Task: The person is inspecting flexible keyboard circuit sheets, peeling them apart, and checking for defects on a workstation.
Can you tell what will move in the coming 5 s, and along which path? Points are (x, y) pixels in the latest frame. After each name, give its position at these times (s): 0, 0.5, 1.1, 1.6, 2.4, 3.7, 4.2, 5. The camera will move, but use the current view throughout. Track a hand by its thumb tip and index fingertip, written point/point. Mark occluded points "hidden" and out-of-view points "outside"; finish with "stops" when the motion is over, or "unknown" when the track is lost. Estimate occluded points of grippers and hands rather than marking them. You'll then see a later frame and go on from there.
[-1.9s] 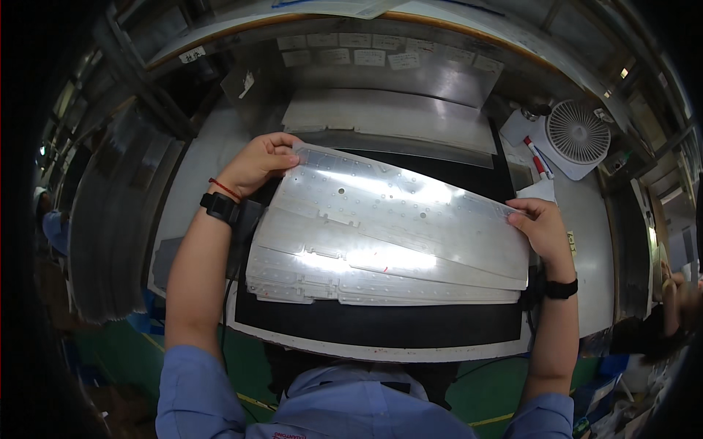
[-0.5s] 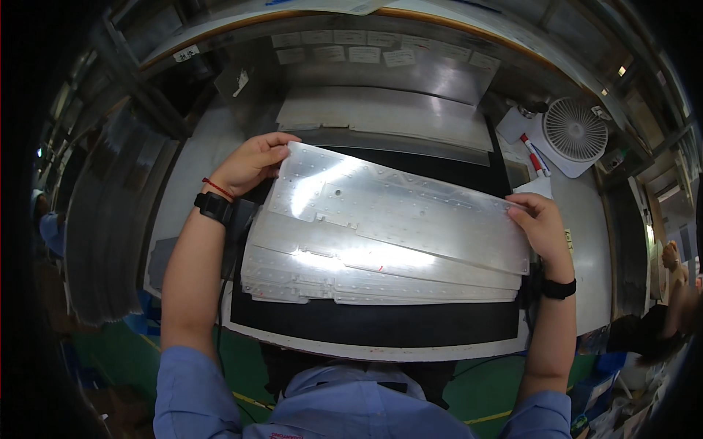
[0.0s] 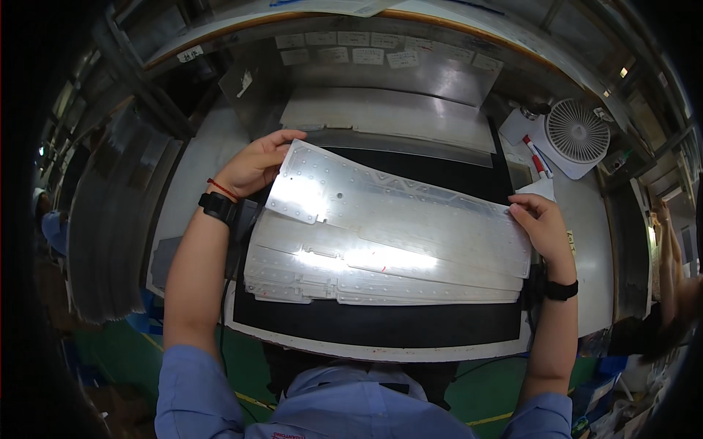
clear keyboard circuit sheet: (395, 211) (398, 214) (403, 196) (408, 177) (414, 177) (415, 169) (408, 164) (414, 143)
left hand: (292, 150)/(306, 140) (295, 151)/(311, 156) (298, 155)/(312, 153) (283, 137)/(293, 141) (282, 144)/(285, 141) (281, 144)/(290, 129) (278, 129)/(288, 130) (276, 130)/(286, 126)
right hand: (513, 209)/(510, 202) (508, 219)/(507, 203) (518, 202)/(518, 205) (538, 196)/(524, 184) (535, 203)/(534, 197) (537, 203)/(535, 194) (536, 194)/(532, 190) (544, 193)/(525, 184)

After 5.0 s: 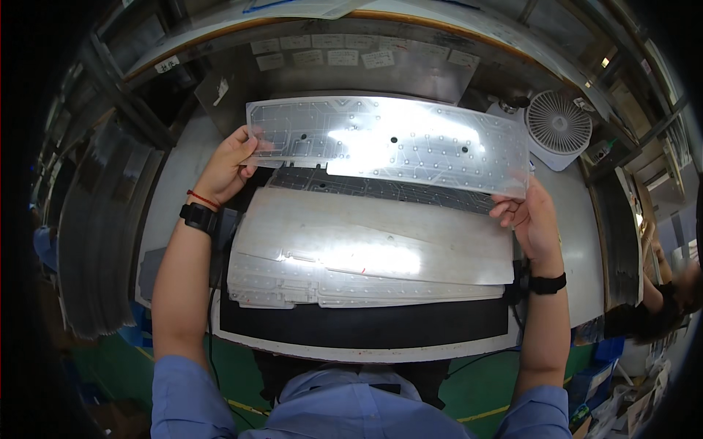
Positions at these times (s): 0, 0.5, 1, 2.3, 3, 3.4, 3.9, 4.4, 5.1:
clear keyboard circuit sheet: (389, 143) (408, 145) (395, 138) (368, 121) (368, 121) hidden hidden hidden hidden
clear keyboard circuit sheet: (387, 205) (387, 205) (387, 205) (390, 190) (393, 188) (385, 174) (386, 158) (374, 156) (369, 123)
clear keyboard circuit sheet: hidden hidden hidden hidden (377, 236) (377, 236) (377, 236) (376, 232) (381, 202)
left hand: (253, 136)/(263, 131) (262, 154)/(274, 135) (262, 142)/(270, 131) (272, 155)/(285, 150) (275, 155)/(287, 155) (262, 145)/(272, 146) (261, 143)/(272, 141) (261, 141)/(273, 140) (268, 150)/(280, 147)
right hand: (524, 186)/(504, 178) (512, 189)/(493, 183) (517, 184)/(505, 174) (513, 186)/(506, 179) (515, 183)/(505, 177) (514, 181)/(507, 169) (509, 187)/(504, 178) (488, 220)/(484, 203) (504, 191)/(499, 189)

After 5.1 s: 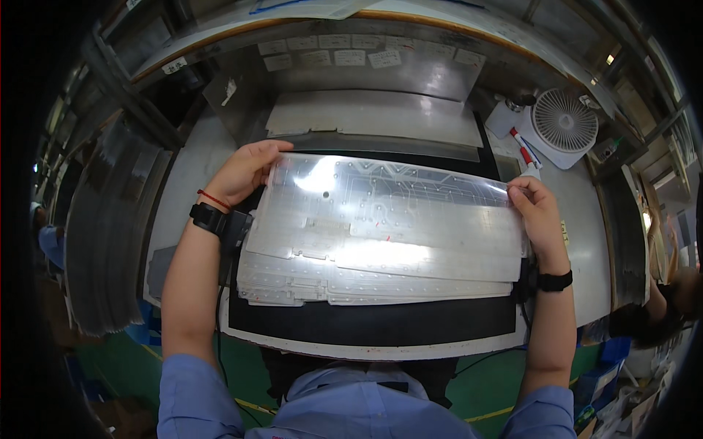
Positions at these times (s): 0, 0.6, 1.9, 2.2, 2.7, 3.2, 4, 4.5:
clear keyboard circuit sheet: (390, 201) (398, 214) (406, 217) (406, 217) (405, 216) (407, 216) (414, 215) (408, 215)
left hand: (277, 150)/(290, 147) (350, 238)/(361, 227) (346, 242)/(357, 235) (346, 243)/(358, 235) (344, 242)/(358, 236) (345, 239)/(357, 234) (347, 312)/(347, 303) (359, 259)/(372, 248)
right hand: (512, 189)/(507, 188) (501, 197)/(497, 192) stops

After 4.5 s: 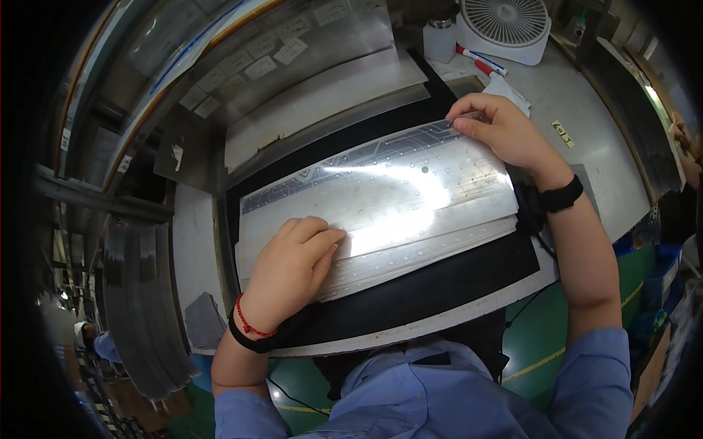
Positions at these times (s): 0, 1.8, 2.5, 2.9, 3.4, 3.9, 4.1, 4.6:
clear keyboard circuit sheet: (370, 187) (370, 185) (369, 185) (360, 187) (361, 175) (346, 149) (316, 115) (307, 110)
left hand: (329, 252)/(339, 237) (322, 256)/(334, 240) (332, 271)/(335, 244) (215, 194)/(224, 196) (224, 185)/(244, 179) (226, 186)/(235, 182) (215, 183)/(223, 173) (329, 273)/(329, 228)
right hand: (457, 125)/(450, 123) (455, 124)/(448, 122) (456, 125)/(449, 122) (460, 118)/(453, 115) (468, 107)/(462, 104) (465, 110)/(457, 96) (460, 144)/(450, 121) (458, 139)/(452, 134)

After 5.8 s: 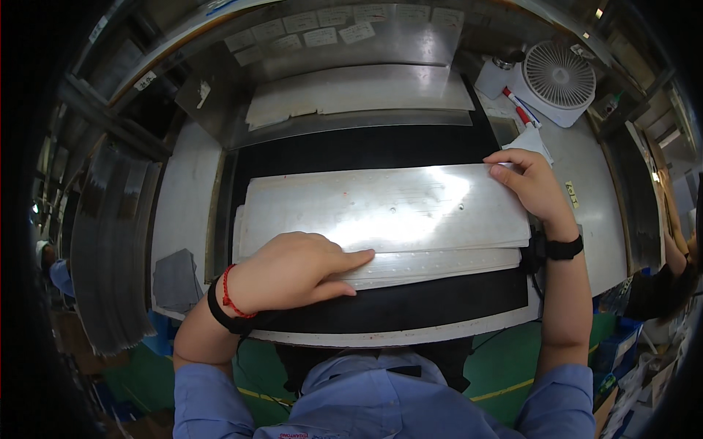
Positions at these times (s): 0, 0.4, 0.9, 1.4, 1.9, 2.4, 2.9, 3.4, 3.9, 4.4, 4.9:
clear keyboard circuit sheet: (384, 210) (392, 196) (391, 197) (391, 197) (388, 203) (386, 202) (385, 202) (387, 202) (386, 201) (386, 202) (381, 226)
left hand: (355, 297)/(361, 273) (341, 339)/(355, 312) (351, 304)/(355, 282) (343, 306)/(349, 280) (333, 257)/(332, 242) (340, 288)/(349, 251) (334, 281)/(340, 264) (332, 272)/(347, 266) (333, 287)/(357, 267) (329, 255)/(326, 250) (324, 224)/(326, 184)

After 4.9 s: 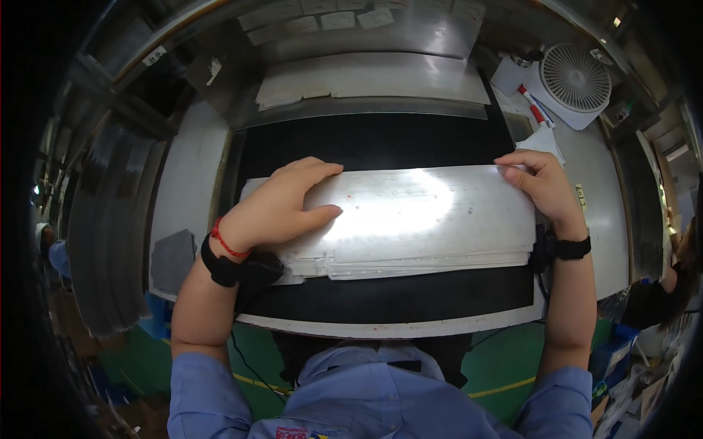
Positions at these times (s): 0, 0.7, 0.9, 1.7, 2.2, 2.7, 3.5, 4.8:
clear keyboard circuit sheet: (390, 215) (392, 212) (393, 211) (392, 212) (394, 209) (393, 209) (389, 164) (368, 81)
clear keyboard circuit sheet: hidden hidden hidden hidden hidden hidden (383, 220) (386, 205)
left hand: (333, 209)/(337, 168) (342, 196)/(333, 179) (342, 195)/(333, 178) (342, 190)/(337, 176) (321, 165)/(320, 171) (305, 157)/(305, 168) (249, 118)/(265, 126) (252, 117)/(269, 118)
right hand: (504, 173)/(496, 165) (511, 167)/(504, 160) (511, 166)/(503, 160) (510, 166)/(504, 159) (511, 166)/(504, 159) (512, 164)/(506, 157) (519, 150)/(514, 146) (513, 162)/(510, 163)

